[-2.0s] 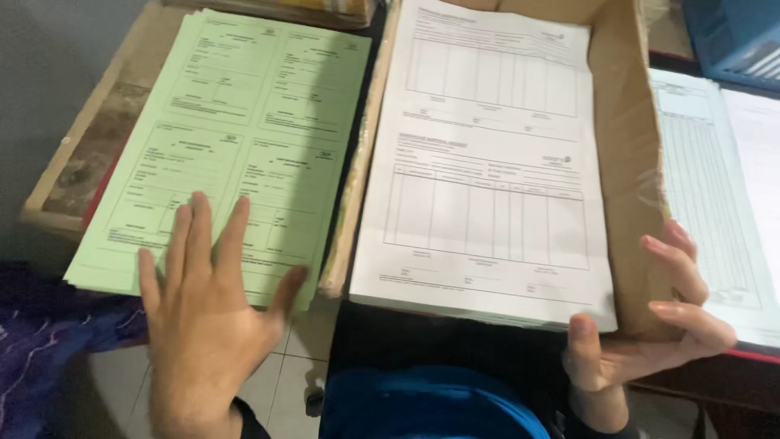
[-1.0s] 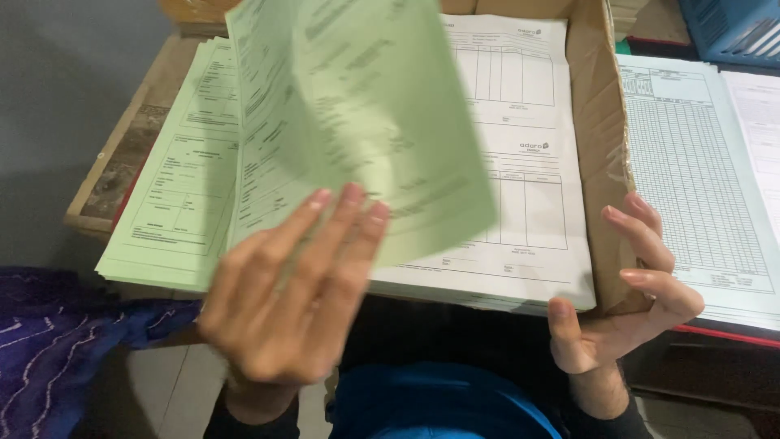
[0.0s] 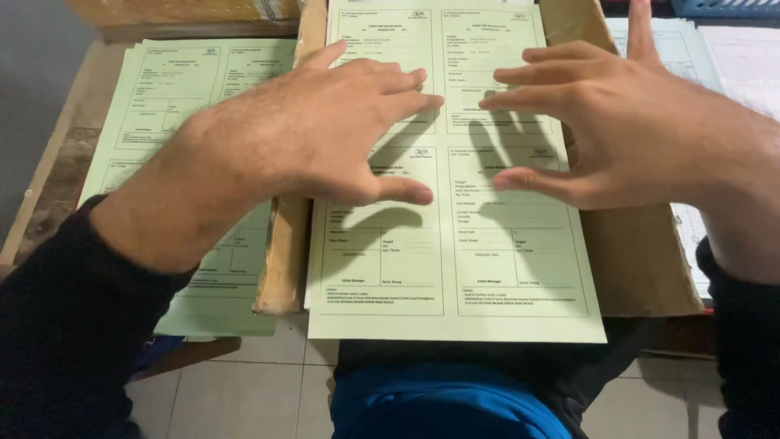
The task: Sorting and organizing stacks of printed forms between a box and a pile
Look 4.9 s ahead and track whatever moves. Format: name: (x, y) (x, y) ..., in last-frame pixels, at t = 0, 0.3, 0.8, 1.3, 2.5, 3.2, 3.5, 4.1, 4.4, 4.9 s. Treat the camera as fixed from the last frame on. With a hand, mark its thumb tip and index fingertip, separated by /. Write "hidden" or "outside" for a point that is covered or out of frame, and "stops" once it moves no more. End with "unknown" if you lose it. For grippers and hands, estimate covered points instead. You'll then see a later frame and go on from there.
green form sheet: (446, 152) (443, 142) (439, 154) (438, 143) (429, 144) (430, 143) (439, 146) stops
left hand: (430, 203)/(439, 92) (424, 177)/(409, 89) (418, 133)/(408, 50) (422, 184)/(431, 78) (359, 257)/(420, 81) (356, 264)/(385, 129) (442, 410)/(424, 273) (506, 313)/(510, 290) (514, 307)/(513, 297) (524, 302)/(511, 299)
right hand: (501, 191)/(485, 105) (480, 144)/(473, 78) (478, 100)/(475, 48) (471, 180)/(458, 88) (491, 267)/(418, 94) (488, 265)/(420, 98) (493, 269)/(431, 99) (503, 261)/(434, 96) stops

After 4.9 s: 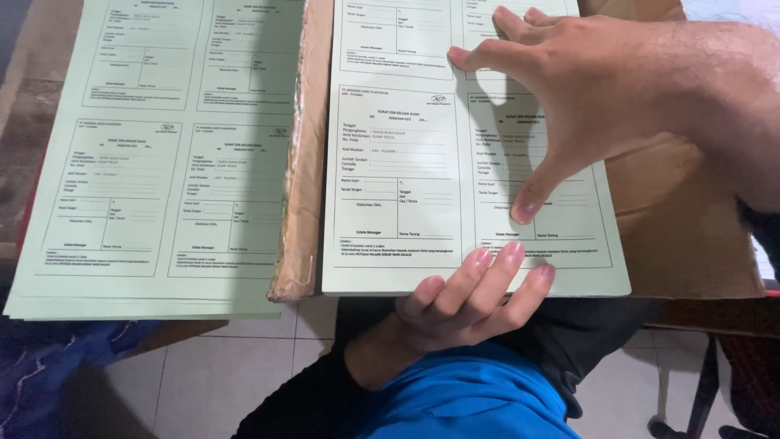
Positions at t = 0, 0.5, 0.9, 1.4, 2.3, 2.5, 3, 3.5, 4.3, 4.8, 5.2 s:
cardboard box of forms: (481, 122) (481, 122) (481, 122) (481, 122) (481, 122) (481, 122) (486, 135) (511, 140) (506, 134) (494, 133) (518, 133)
green form sheet: (466, 104) (466, 101) (475, 96) (473, 101) (478, 100) (473, 100) (520, 116) (572, 116) (571, 107) (554, 106) (535, 114)
pale blue grid sheet: (762, 142) (762, 142) (762, 142) (762, 142) (762, 142) (762, 142) (762, 142) (762, 142) (737, 133) (722, 164) (703, 202)
left hand: (548, 273)/(542, 269) (532, 265)/(545, 271) (534, 267)/(549, 270) (538, 270)/(553, 269) (544, 265)/(548, 267) (560, 301)/(548, 263) (672, 360)/(561, 249) (732, 271)/(742, 249) (683, 260)/(707, 260) (690, 274)/(707, 264) (647, 426)/outside
right hand: (524, 232)/(455, 51) (541, 189)/(467, 31) (547, 118)/(488, 15) (444, 184)/(448, 90) (469, 37)/outside (655, 42)/(605, 26) (696, 378)/(692, 225) (761, 329)/(658, 251) (674, 228)/(690, 177) unknown

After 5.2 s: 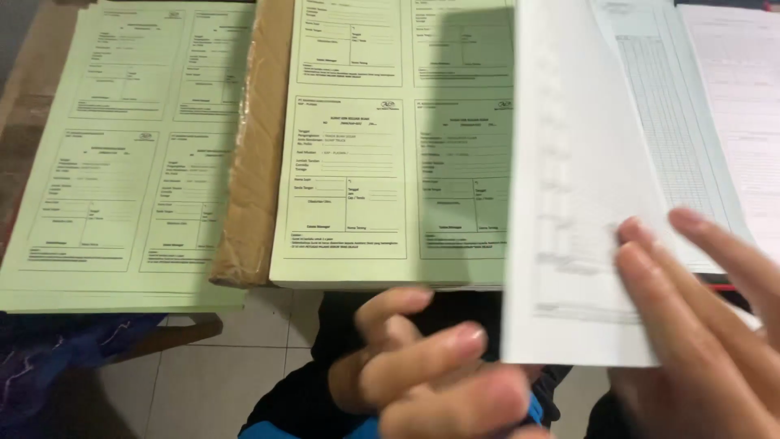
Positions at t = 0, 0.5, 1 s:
pale blue grid sheet: (579, 183) (410, 159) (409, 140)
left hand: (510, 380)/(524, 391) (339, 301)/(327, 316) (367, 323)/(252, 315)
right hand: (618, 336)/(630, 254) (546, 311)/(503, 286) (511, 336)/(668, 241)

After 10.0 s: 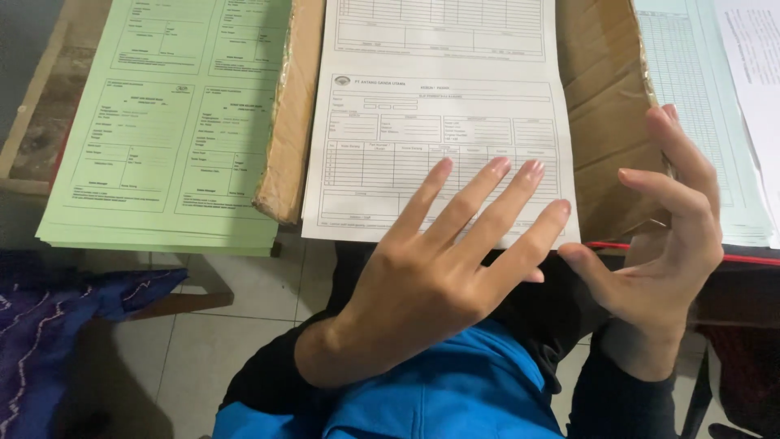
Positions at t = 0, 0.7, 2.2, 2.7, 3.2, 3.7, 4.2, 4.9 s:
cardboard box of forms: (453, 98) (459, 79) (454, 66) (452, 74) (453, 77) (437, 75) (432, 85) (432, 83)
white form sheet: (441, 79) (445, 62) (442, 47) (441, 54) (439, 56) (432, 59) stops
green form sheet: (193, 91) (193, 91) (193, 91) (193, 91) (193, 91) (193, 91) (173, 89) (167, 89)
left hand: (560, 262)/(560, 205) (453, 217)/(468, 193) (389, 225)/(277, 156) (386, 225)/(282, 168) (390, 226)/(287, 174) (368, 246)/(290, 171) (264, 207)/(180, 129) (108, 206)/(95, 121)
right hand: (561, 246)/(625, 177) (557, 238)/(632, 178) (488, 223)/(612, 141) (492, 219)/(608, 148) (493, 220)/(612, 145) (487, 218)/(595, 147) (494, 214)/(573, 172) (498, 220)/(596, 174)

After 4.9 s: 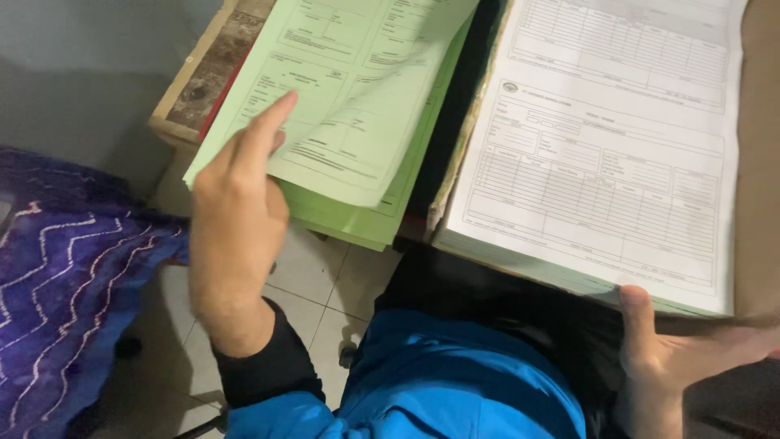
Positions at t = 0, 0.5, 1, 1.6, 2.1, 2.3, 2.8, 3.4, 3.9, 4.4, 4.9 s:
cardboard box of forms: (615, 134) (637, 140) (648, 151) (643, 143) (641, 133) (653, 134) (664, 125) (679, 121) (665, 120) (660, 121) (655, 125)
white form sheet: (612, 112) (627, 119) hidden hidden hidden hidden hidden hidden hidden hidden hidden
green form sheet: (341, 79) (430, 75) (663, 150) (633, 127) (647, 114) (658, 112) (679, 111) (703, 109) (690, 107) (684, 107) (680, 110)
left hand: (260, 175)/(284, 98) (402, 157)/(407, 187) (673, 313)/(682, 284) (600, 302)/(638, 244) (625, 305)/(657, 241) (639, 323)/(682, 254) outside outside outside outside outside
right hand: (634, 284)/outside (632, 291)/outside (635, 329)/outside (670, 333)/outside (691, 328)/outside outside (738, 286)/(734, 270) (712, 284)/(732, 245) (712, 282)/(730, 239) (713, 286)/(742, 234) (732, 277)/(765, 230)

